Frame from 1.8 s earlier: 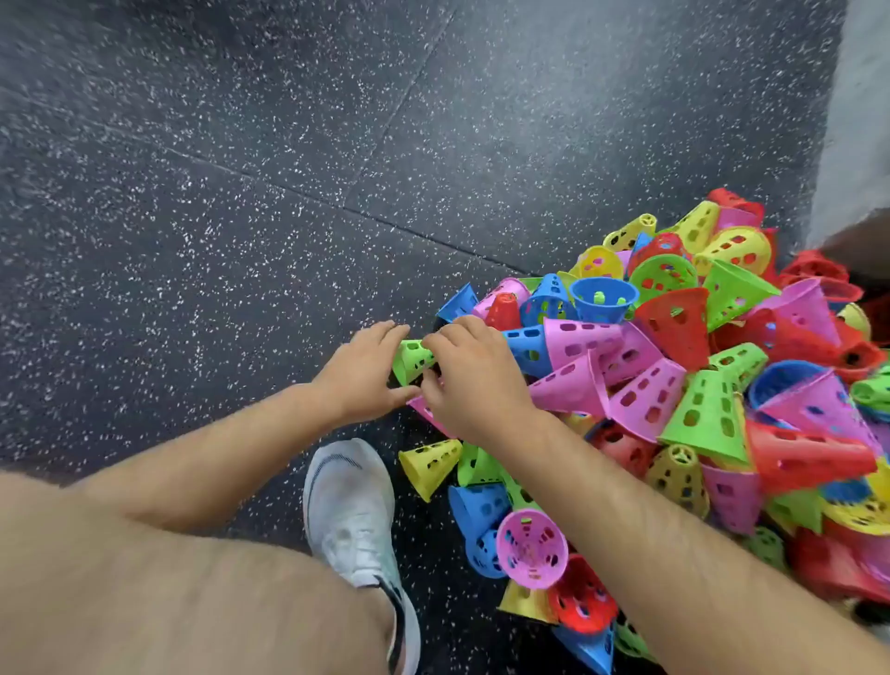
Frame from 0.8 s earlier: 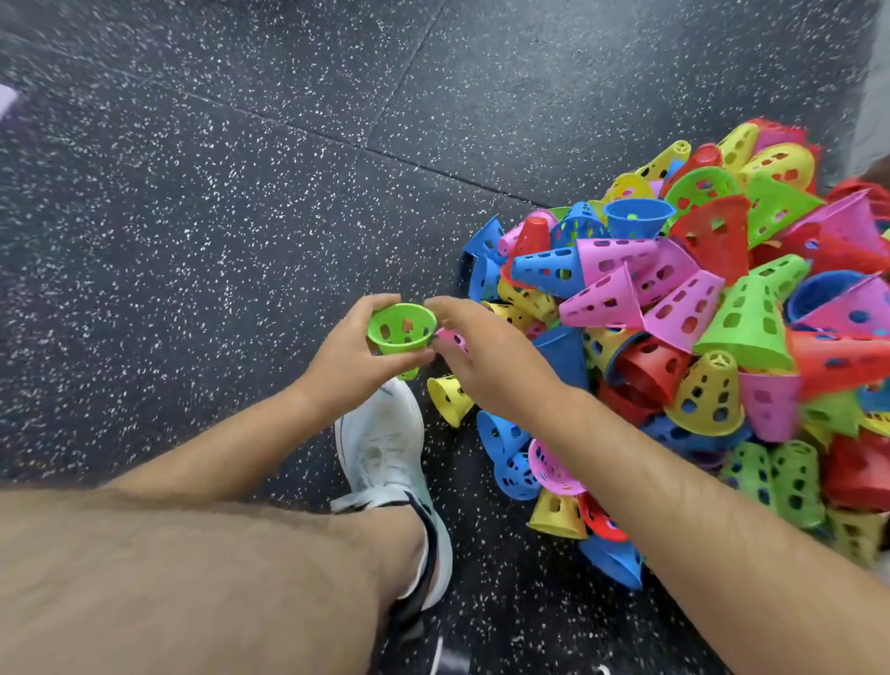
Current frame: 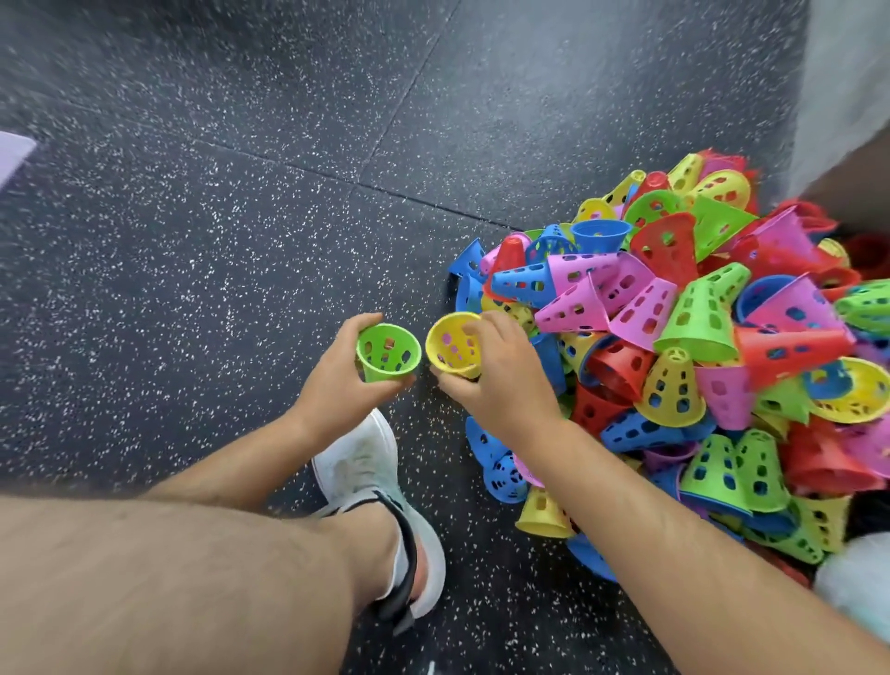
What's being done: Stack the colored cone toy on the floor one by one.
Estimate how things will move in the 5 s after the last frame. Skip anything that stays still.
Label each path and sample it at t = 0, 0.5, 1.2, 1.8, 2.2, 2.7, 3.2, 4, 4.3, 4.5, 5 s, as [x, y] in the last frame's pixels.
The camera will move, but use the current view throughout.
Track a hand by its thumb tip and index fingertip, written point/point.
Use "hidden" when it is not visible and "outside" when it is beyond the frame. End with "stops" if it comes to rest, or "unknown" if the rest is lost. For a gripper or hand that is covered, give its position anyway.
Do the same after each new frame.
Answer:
green cone (base of nested stack): [388, 352] [427, 354] [409, 360] [415, 345] [420, 343] [405, 342] [399, 352] [407, 347] [415, 332] [418, 311] [412, 305]
yellow cone: [455, 344] [429, 346] [415, 357] [419, 346] [422, 342] hidden hidden hidden hidden hidden hidden
pink cone: [443, 346] [442, 344] [442, 343] [452, 286] [437, 302] [407, 334] [401, 346] hidden hidden hidden hidden
blue cone: [469, 294] [469, 294] [469, 294] [469, 294] [469, 294] [469, 294] [429, 289] [409, 333] [417, 321] [419, 300] [413, 293]
blue cone: [469, 262] [469, 262] [469, 262] [469, 262] [469, 262] [469, 262] [469, 262] [469, 262] [469, 262] [462, 260] [445, 255]
left hand: [411, 382]/[384, 320] [432, 388]/[424, 307] [428, 382]/[411, 327] [427, 369]/[416, 314] [437, 361]/[425, 305] [431, 357]/[407, 309] [424, 368]/[401, 322] [428, 366]/[408, 318] [437, 351]/[419, 311] [444, 328]/[420, 290] [438, 320]/[416, 282]
right hand: [438, 375]/[465, 335] [410, 376]/[448, 308] [466, 354]/[447, 327] [464, 312]/[459, 304] [452, 312]/[451, 312] [436, 326]/[427, 314] [457, 313]/[446, 305] [418, 355]/[424, 334] [434, 314]/[434, 309] [454, 274]/[439, 261] [458, 257]/[456, 244]

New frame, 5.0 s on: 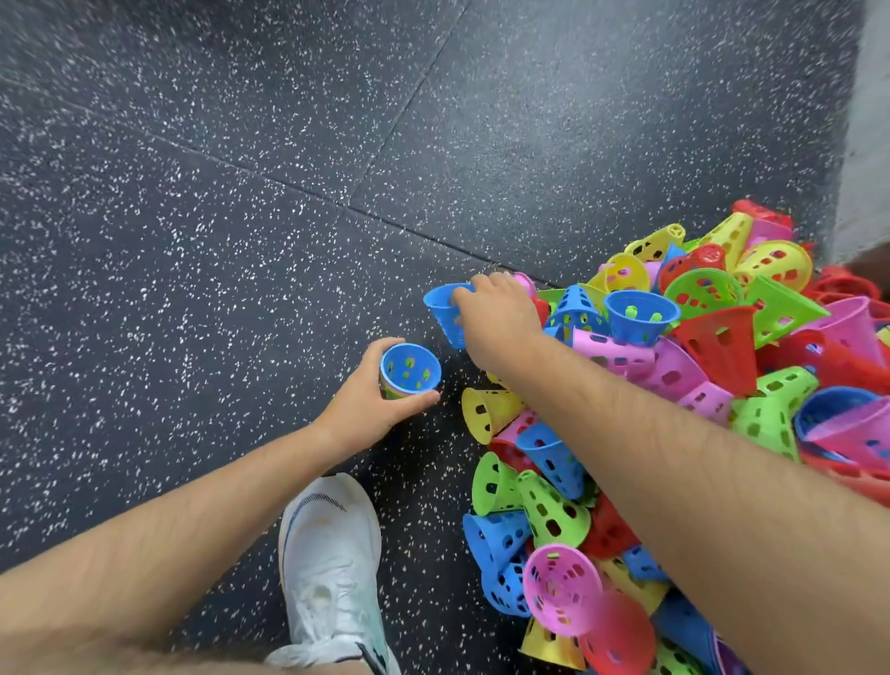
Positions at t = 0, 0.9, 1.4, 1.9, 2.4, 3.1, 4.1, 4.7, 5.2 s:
green cone (base of nested stack): [407, 376] [424, 421] [421, 428] [398, 427] [372, 421] [377, 408] [442, 415] [451, 389] [462, 377]
blue cone: [448, 312] [428, 415] [425, 422] [402, 421] hidden hidden hidden hidden hidden
yellow cone: [489, 412] [474, 410] [467, 396] [461, 384] [373, 414] [380, 400] hidden hidden hidden
pink cone: [524, 285] [524, 285] [524, 285] [524, 285] [524, 285] [430, 328] [448, 405] [456, 381] [468, 369]
blue cone: [534, 350] [534, 350] [534, 350] [534, 350] [534, 350] [534, 350] [534, 350] [511, 333] [516, 324]
left hand: [438, 397]/[412, 346] [451, 452]/[430, 388] [449, 458]/[428, 393] [427, 456]/[407, 392] [398, 450]/[378, 388] [403, 437]/[383, 378] [458, 445]/[450, 376] [478, 421]/[455, 355] [485, 407]/[466, 344]
right hand: [465, 318]/[462, 299] [472, 440]/[479, 428] [465, 420]/[477, 391] [430, 398]/[475, 353] [371, 400]/[384, 372] [456, 361]/[442, 346] [461, 439]/[469, 404] [521, 356]/[527, 311] [522, 356]/[545, 305]

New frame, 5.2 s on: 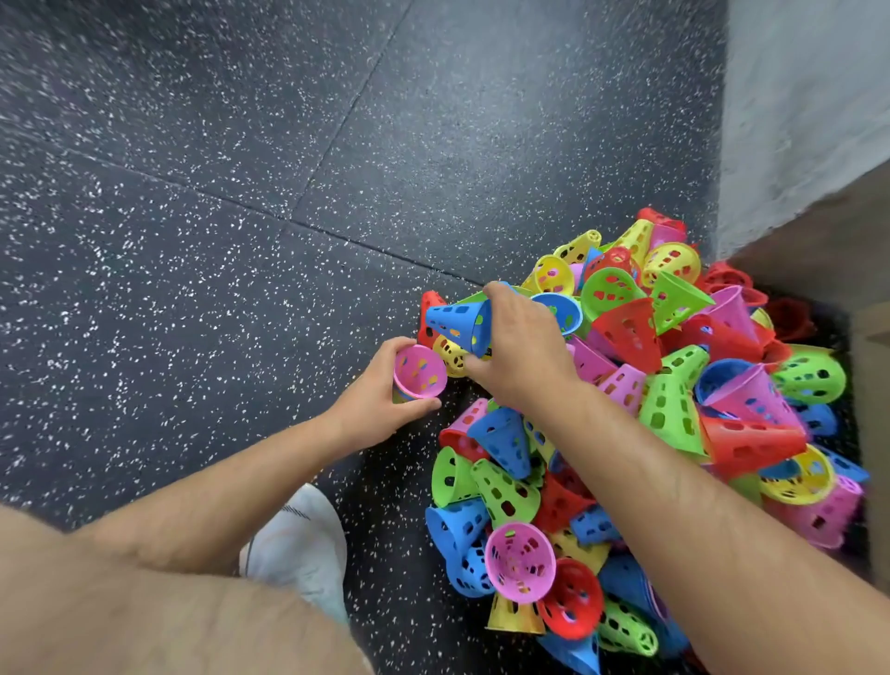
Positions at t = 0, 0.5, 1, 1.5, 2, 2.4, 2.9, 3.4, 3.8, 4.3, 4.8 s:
green cone (base of nested stack): [416, 377] [405, 389] [409, 381] [404, 382] [393, 388] [398, 402] [391, 402] [389, 409] [399, 425] [419, 443] [467, 420]
pink cone: [420, 370] [400, 379] hidden hidden hidden hidden hidden hidden hidden hidden hidden
blue cone: [462, 324] [423, 374] [413, 374] [410, 375] [394, 378] hidden hidden hidden hidden hidden hidden
red cone: [430, 315] [430, 315] [430, 315] [428, 307] [428, 352] [408, 393] [398, 394] [396, 400] [405, 419] hidden hidden
yellow cone: [452, 356] [452, 356] [452, 356] [452, 356] [452, 356] [452, 356] [439, 349] [425, 341] [416, 392] [426, 435] [475, 413]
left hand: [439, 404]/[417, 346] [438, 410]/[416, 352] [433, 407]/[417, 347] [424, 411]/[407, 352] [427, 415]/[409, 356] [416, 432]/[407, 359] [416, 434]/[397, 364] [413, 442]/[395, 371] [424, 457]/[407, 391] [441, 481]/[427, 403] [490, 464]/[478, 378]
right hand: [469, 352]/[486, 305] [407, 403]/[419, 343] [407, 354]/[430, 334] [436, 312]/[450, 314] [404, 378]/[443, 336] [395, 417]/[413, 382] [450, 362]/[445, 338] [450, 360]/[450, 351] [442, 424]/[438, 412] [459, 456]/[462, 431] [546, 430]/[549, 425]

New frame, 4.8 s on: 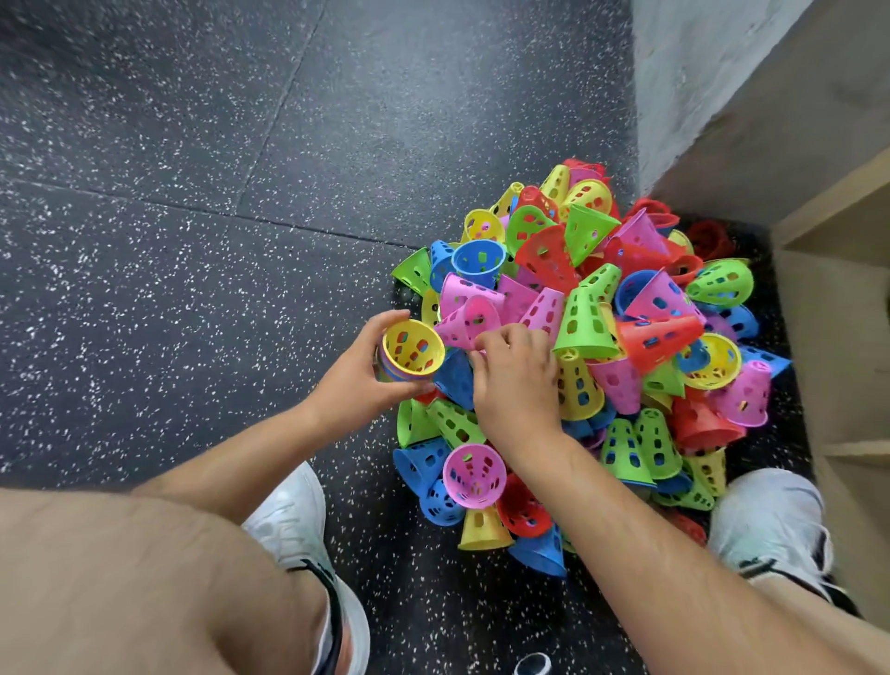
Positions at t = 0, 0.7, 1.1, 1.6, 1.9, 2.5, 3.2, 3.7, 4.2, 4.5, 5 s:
green cone (base of nested stack): [407, 356] [416, 358] [408, 346] [399, 344] [394, 345] [410, 332] [455, 306] [483, 279] [558, 271] [528, 312] [509, 330]
pink cone: [470, 322] [446, 317] [415, 337] [405, 336] [401, 337] hidden hidden hidden hidden hidden hidden
pink cone: [467, 294] [467, 294] [467, 294] [453, 297] [453, 296] [416, 320] [462, 295] [494, 268] hidden hidden hidden
red cone: [547, 257] [547, 257] [547, 257] [547, 257] [547, 257] [547, 257] [520, 261] [548, 165] [575, 258] [536, 304] [517, 322]
green cone: [584, 326] [584, 326] [584, 326] [584, 326] [584, 326] [584, 326] [584, 326] [584, 326] [584, 326] [575, 328] [598, 288]
left hand: [433, 391]/[413, 318] [442, 393]/[418, 310] [434, 377]/[408, 320] [425, 373]/[400, 320] [421, 375]/[398, 321] [437, 358]/[417, 308] [480, 338]/[460, 282] [504, 320]/[488, 259] [576, 317]/[568, 250] [543, 355]/[529, 295] [524, 374]/[512, 311]
right hand: [477, 352]/[482, 350] [473, 331]/[466, 320] [453, 345]/[444, 316] [468, 312]/[443, 278] [471, 302]/[460, 289] [425, 328]/[428, 319] [534, 259]/[520, 235] [570, 167]/[565, 161] [612, 280]/[595, 244] [606, 350]/[590, 339] [600, 325]/[607, 264]

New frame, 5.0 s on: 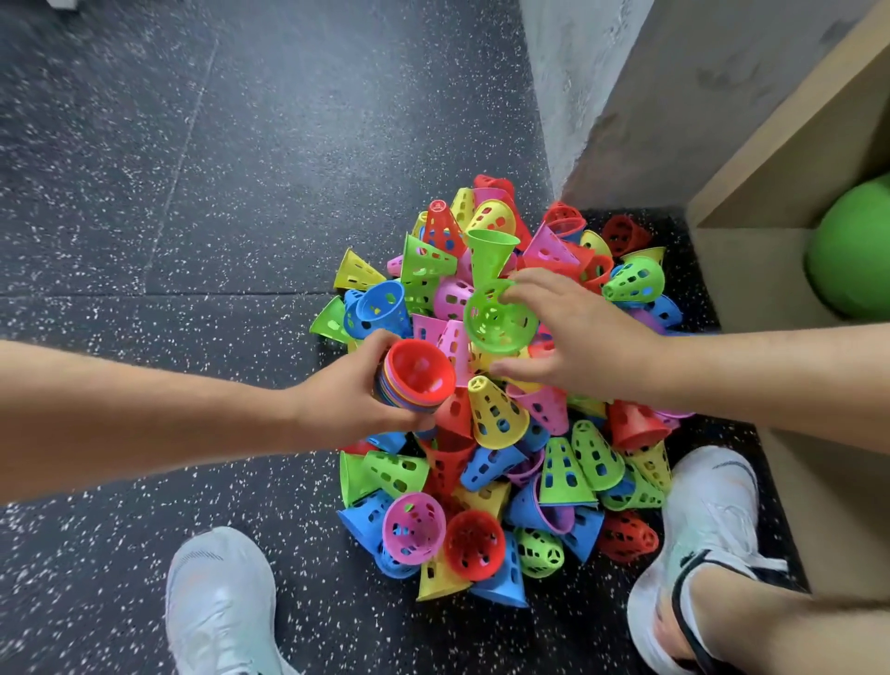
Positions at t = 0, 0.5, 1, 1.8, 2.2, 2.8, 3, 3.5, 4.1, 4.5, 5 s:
green cone (base of nested stack): [413, 380] [426, 368] [396, 379] [399, 369] [420, 344] [438, 339] [437, 339] [489, 355] [491, 362] [507, 340] [513, 326]
green cone: [501, 317] [454, 337] [407, 368] [409, 361] [426, 335] [441, 329] hidden hidden hidden hidden hidden
pink cone: [453, 351] [453, 351] [453, 351] [460, 298] [450, 255] [454, 288] [446, 322] [500, 343] [502, 351] [518, 328] hidden
red cone: [560, 367] [560, 367] [560, 367] [560, 367] [560, 367] [560, 367] [560, 367] [568, 365] [571, 351] [573, 244] [527, 313]
left hand: [433, 424]/[416, 358] [449, 407]/[433, 339] [417, 423]/[396, 357] [417, 415]/[398, 353] [439, 389]/[418, 328] [460, 386]/[438, 314] [459, 387]/[440, 317] [504, 407]/[492, 332] [508, 414]/[493, 341] [531, 391]/[509, 319] [541, 377]/[511, 306]
right hand: [490, 366]/[497, 297] [443, 365]/[449, 299] [455, 379]/[426, 338] [453, 323]/[445, 272] [448, 281]/[452, 246] [463, 269]/[482, 267] [464, 333]/[459, 286] [565, 401]/[538, 341] [568, 376]/[529, 306] [553, 276]/[577, 221] [573, 310]/[559, 254]

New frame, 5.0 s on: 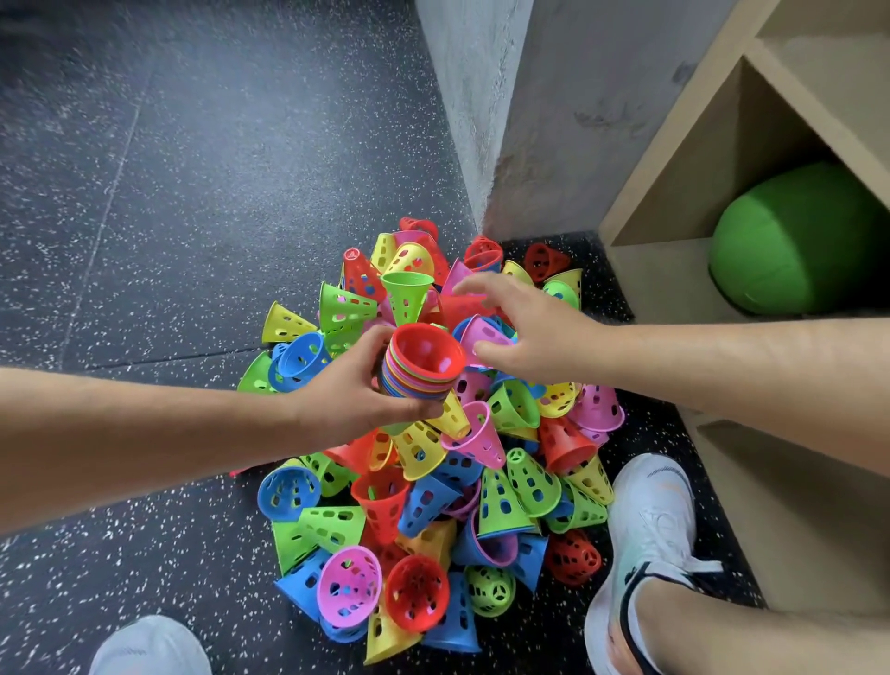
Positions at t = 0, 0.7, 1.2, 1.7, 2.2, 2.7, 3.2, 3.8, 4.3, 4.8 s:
green cone (base of nested stack): [419, 367] [400, 363] [393, 363] [372, 394] [364, 400] [373, 390] [374, 378] [360, 379] stops
red cone: [427, 353] [407, 349] hidden hidden hidden hidden hidden hidden hidden hidden
pink cone: [485, 340] [453, 287] [400, 347] [384, 380] [375, 384] [383, 375] [381, 365] hidden hidden hidden
yellow cone: [449, 416] [449, 416] [449, 416] [449, 416] [446, 409] [439, 372] [386, 338] [372, 364] [369, 362] [372, 355]
green cone: [412, 354] [412, 354] [412, 354] [412, 354] [412, 354] [412, 354] [412, 354] [424, 367] [420, 353] [366, 302]
left hand: [446, 415]/[418, 347] [419, 406]/[401, 342] [413, 405]/[393, 338] [394, 443]/[369, 376] [377, 446]/[359, 384] [384, 433]/[365, 378] [396, 421]/[373, 366] [374, 422]/[361, 368] [373, 422]/[354, 367] [375, 415]/[359, 361]
right hand: [473, 345]/[455, 293] [456, 276]/[480, 283] [404, 323]/[406, 303] [423, 371]/[411, 349] [425, 402]/[433, 381] [446, 340]/[442, 341] [405, 322]/[402, 324] [439, 393]/[398, 349] [417, 384]/[387, 327] [357, 288]/[369, 251]

